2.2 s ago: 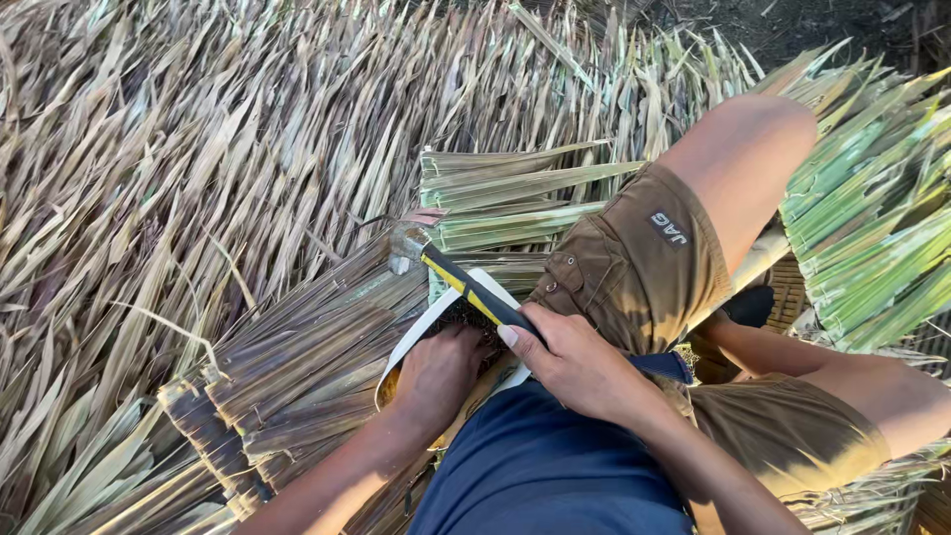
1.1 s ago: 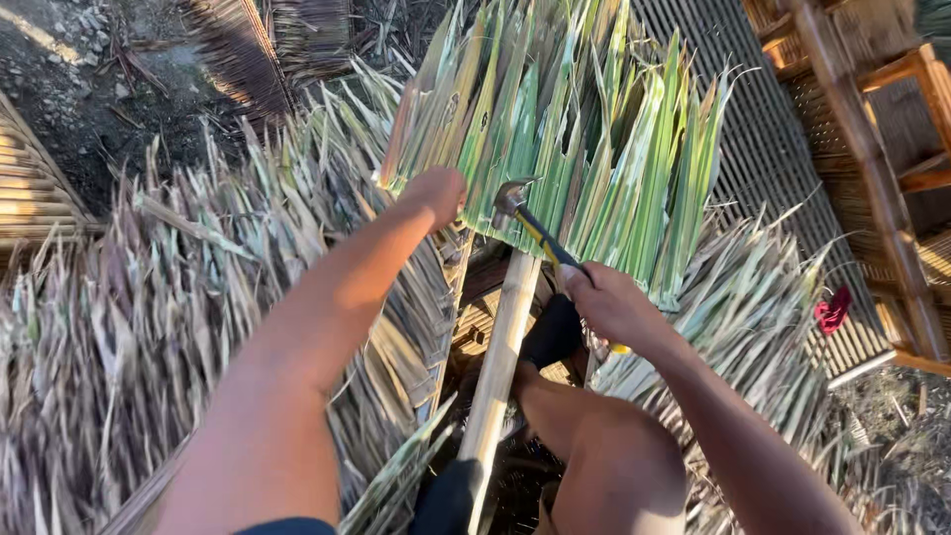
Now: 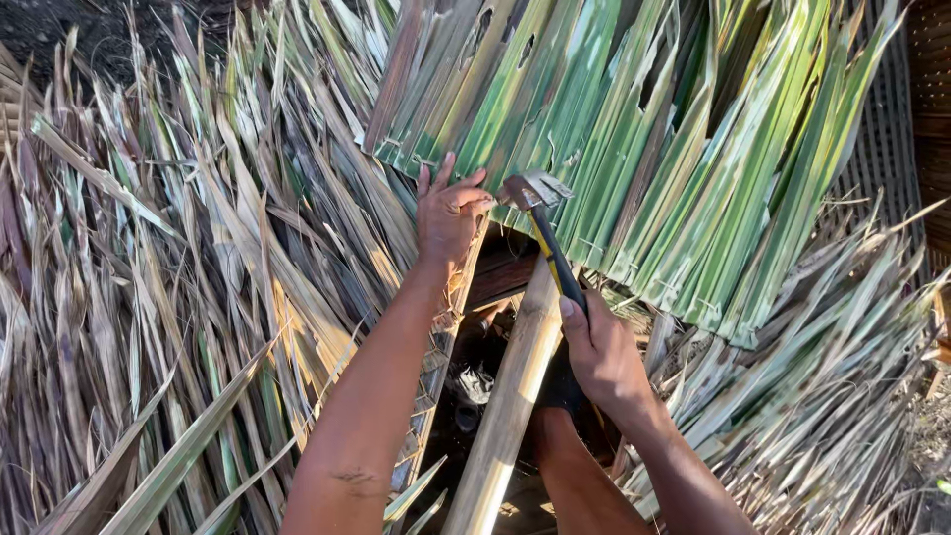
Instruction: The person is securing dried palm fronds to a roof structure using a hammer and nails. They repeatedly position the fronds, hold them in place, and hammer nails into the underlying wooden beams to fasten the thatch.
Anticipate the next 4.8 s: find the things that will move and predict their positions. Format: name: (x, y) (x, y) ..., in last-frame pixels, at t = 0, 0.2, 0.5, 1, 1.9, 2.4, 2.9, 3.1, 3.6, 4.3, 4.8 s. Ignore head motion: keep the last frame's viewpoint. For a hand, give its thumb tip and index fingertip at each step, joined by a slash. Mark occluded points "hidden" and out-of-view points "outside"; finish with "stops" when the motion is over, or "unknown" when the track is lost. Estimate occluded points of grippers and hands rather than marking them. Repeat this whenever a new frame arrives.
claw hammer with yellow and black handle: (553, 256) (546, 248) (560, 230) (544, 254) (547, 259) (543, 249) (555, 206) (534, 241) (524, 251) (553, 309) hidden
green palm thatch panel: (617, 156) (617, 156) (617, 156) (606, 153) (611, 154) (629, 171) stops
left hand: (484, 200)/(489, 197) (487, 199)/(486, 197) (485, 196)/(488, 193) (433, 180)/(427, 173) (422, 151)/(422, 170) (485, 254)/(453, 174) (482, 249)/(455, 175) (483, 251)/(456, 174) (488, 254)/(461, 176) (414, 237)/(415, 209) outside
right hand: (570, 303)/(580, 321) (556, 293)/(567, 304) (564, 287)/(566, 297) (553, 296)/(565, 300) (554, 294)/(565, 300) (562, 299)/(571, 318) (566, 273)/(560, 285) (553, 283)/(562, 286) (542, 279)/(558, 288) (586, 355)/(619, 369) unknown

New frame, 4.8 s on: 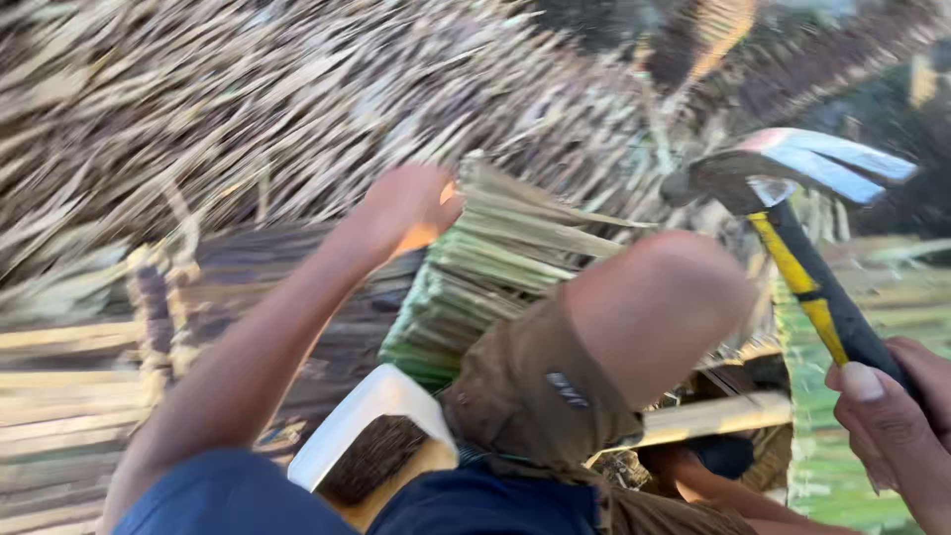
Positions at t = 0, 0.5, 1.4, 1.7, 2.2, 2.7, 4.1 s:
claw hammer with yellow and black handle: (802, 275) (480, 255) (639, 150) (542, 133) (498, 179) (599, 161) outside
green palm thatch panel: (498, 267) (475, 313) (529, 219) (520, 205) (497, 237) (535, 229) (924, 452)
left hand: (463, 213)/(443, 218) (412, 334)/(419, 315) (561, 222)/(591, 203) (452, 467)/(453, 465) (442, 485)/(449, 476) (424, 448)/(452, 437) outside
right hand: (835, 365)/(827, 379) (512, 299)/(566, 296) (653, 227)/(670, 222) (558, 199)/(590, 204) (514, 247)/(542, 245) (597, 236)/(625, 242) outside

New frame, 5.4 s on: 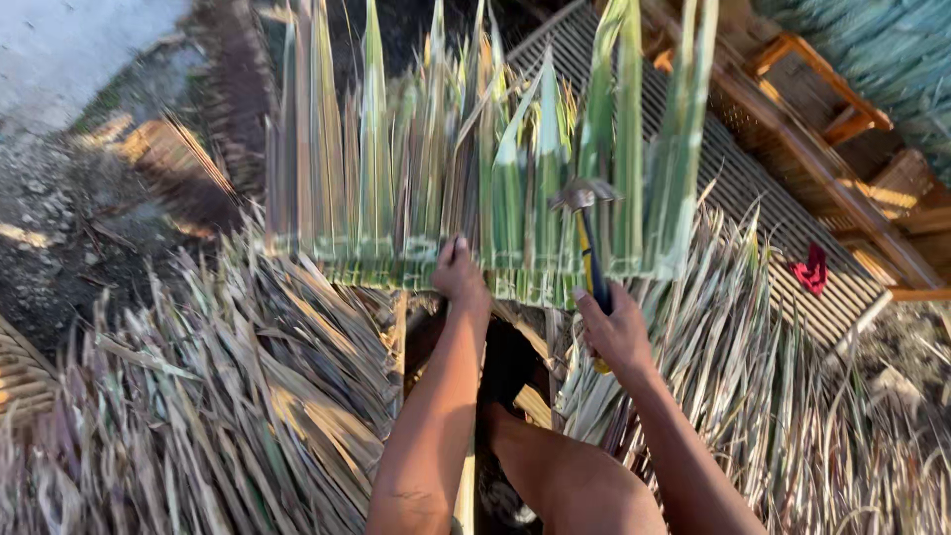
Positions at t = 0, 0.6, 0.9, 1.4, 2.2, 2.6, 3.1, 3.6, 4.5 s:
claw hammer with yellow and black handle: (590, 256) (617, 281) (604, 307) (604, 300) (614, 286) (615, 292) (597, 298) (604, 300) (573, 320)
green palm thatch panel: (475, 163) (467, 189) (459, 193) (457, 195) (446, 207) (446, 207) (455, 193) (463, 196) (456, 173)
left hand: (458, 239)/(453, 234) (455, 256)/(456, 252) (455, 268)/(451, 268) (560, 271)/(562, 265) (557, 276)/(560, 275) (558, 275)/(560, 274) (536, 272)/(524, 275) (533, 275)/(522, 287) (534, 277)/(526, 291)
right hand: (578, 294)/(588, 309) (614, 317)/(609, 325) (604, 327)/(611, 341) (607, 329)/(613, 346) (607, 322)/(609, 341) (606, 325)/(606, 340) (598, 327)/(608, 342) (602, 330)/(601, 346) (606, 324)/(600, 351)

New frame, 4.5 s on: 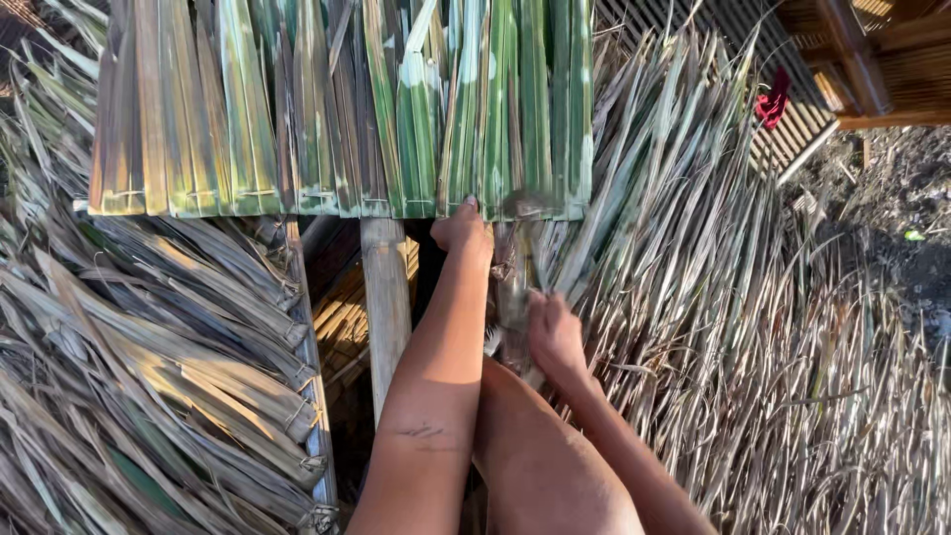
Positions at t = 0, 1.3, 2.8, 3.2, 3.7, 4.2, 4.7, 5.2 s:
claw hammer with yellow and black handle: (517, 275) outside outside (293, 260) (278, 253) (249, 241) (295, 251) (303, 250)
green palm thatch panel: (342, 111) (342, 111) (342, 111) (342, 111) (342, 111) (342, 111) (236, 128) (344, 95)
left hand: (468, 198)/(460, 214) outside outside (231, 220)/(235, 205) (263, 216)/(268, 211) (269, 213)/(268, 211) (216, 217)/(215, 220) (259, 200)/(250, 211)
right hand: (557, 282)/(550, 308) outside outside (310, 306)/(349, 313) (293, 300)/(333, 316) (250, 299)/(295, 312) (310, 293)/(347, 316) (322, 288)/(347, 315)

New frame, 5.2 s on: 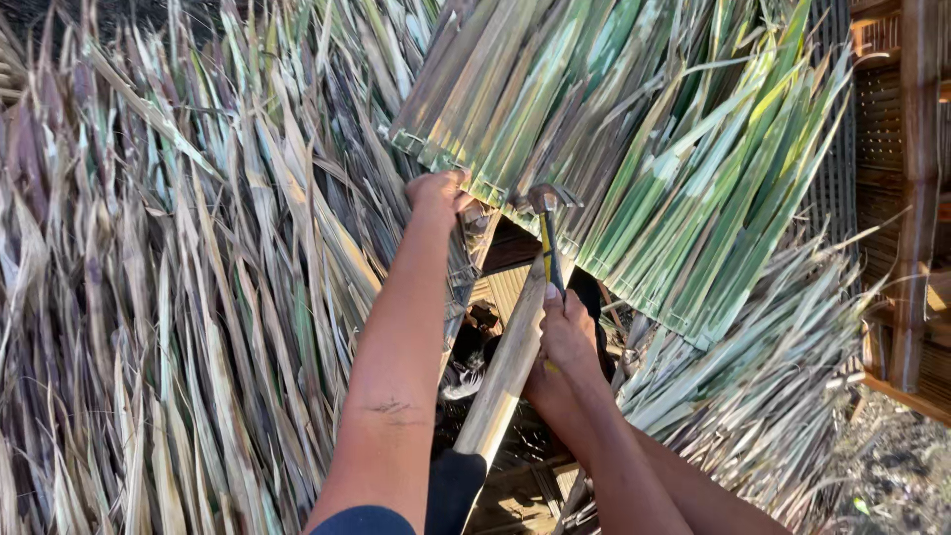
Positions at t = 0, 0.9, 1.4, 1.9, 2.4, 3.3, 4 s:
claw hammer with yellow and black handle: (548, 250) (531, 221) (543, 238) (675, 254) hidden hidden outside
green palm thatch panel: (617, 156) (611, 146) (603, 147) (645, 99) (645, 99) (645, 99) hidden
left hand: (468, 177)/(451, 180) (460, 173)/(440, 180) (461, 177)/(443, 185) (471, 136)/(458, 130) outside/(560, 506) outside outside
right hand: (549, 285)/(545, 314) (536, 264)/(540, 277) (532, 274)/(524, 282) (672, 295)/(658, 323) outside unknown

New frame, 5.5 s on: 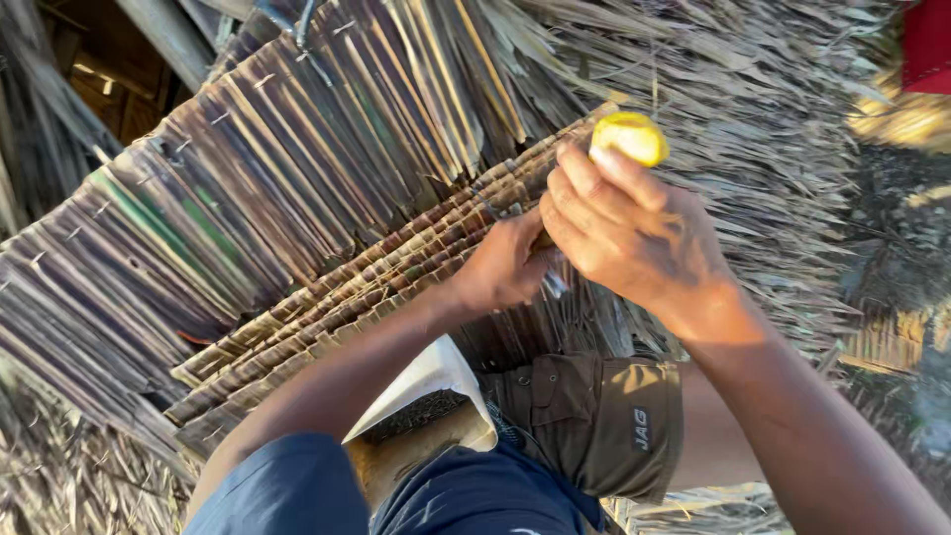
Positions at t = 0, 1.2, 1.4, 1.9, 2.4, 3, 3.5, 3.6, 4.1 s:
claw hammer with yellow and black handle: (591, 208) (501, 330) (499, 327) (512, 302) (600, 282) (607, 250) (531, 312) (621, 244) (511, 324)
left hand: (551, 274)/(566, 216) (530, 257)/(534, 235) (568, 225)/(564, 216) (569, 210)/(576, 192) (467, 245)/(488, 271) (448, 232)/(466, 252) (535, 155)/(542, 169) (488, 185)/(509, 211) (582, 219)/(577, 210)
right hand: (574, 203)/(559, 191) (462, 386)/(473, 367) (473, 434)/(477, 416) (479, 384)/(471, 354) (536, 265)/(535, 262) (633, 217)/(615, 223) (574, 330)/(609, 316) (560, 313)/(592, 301) (469, 428)/(472, 418)

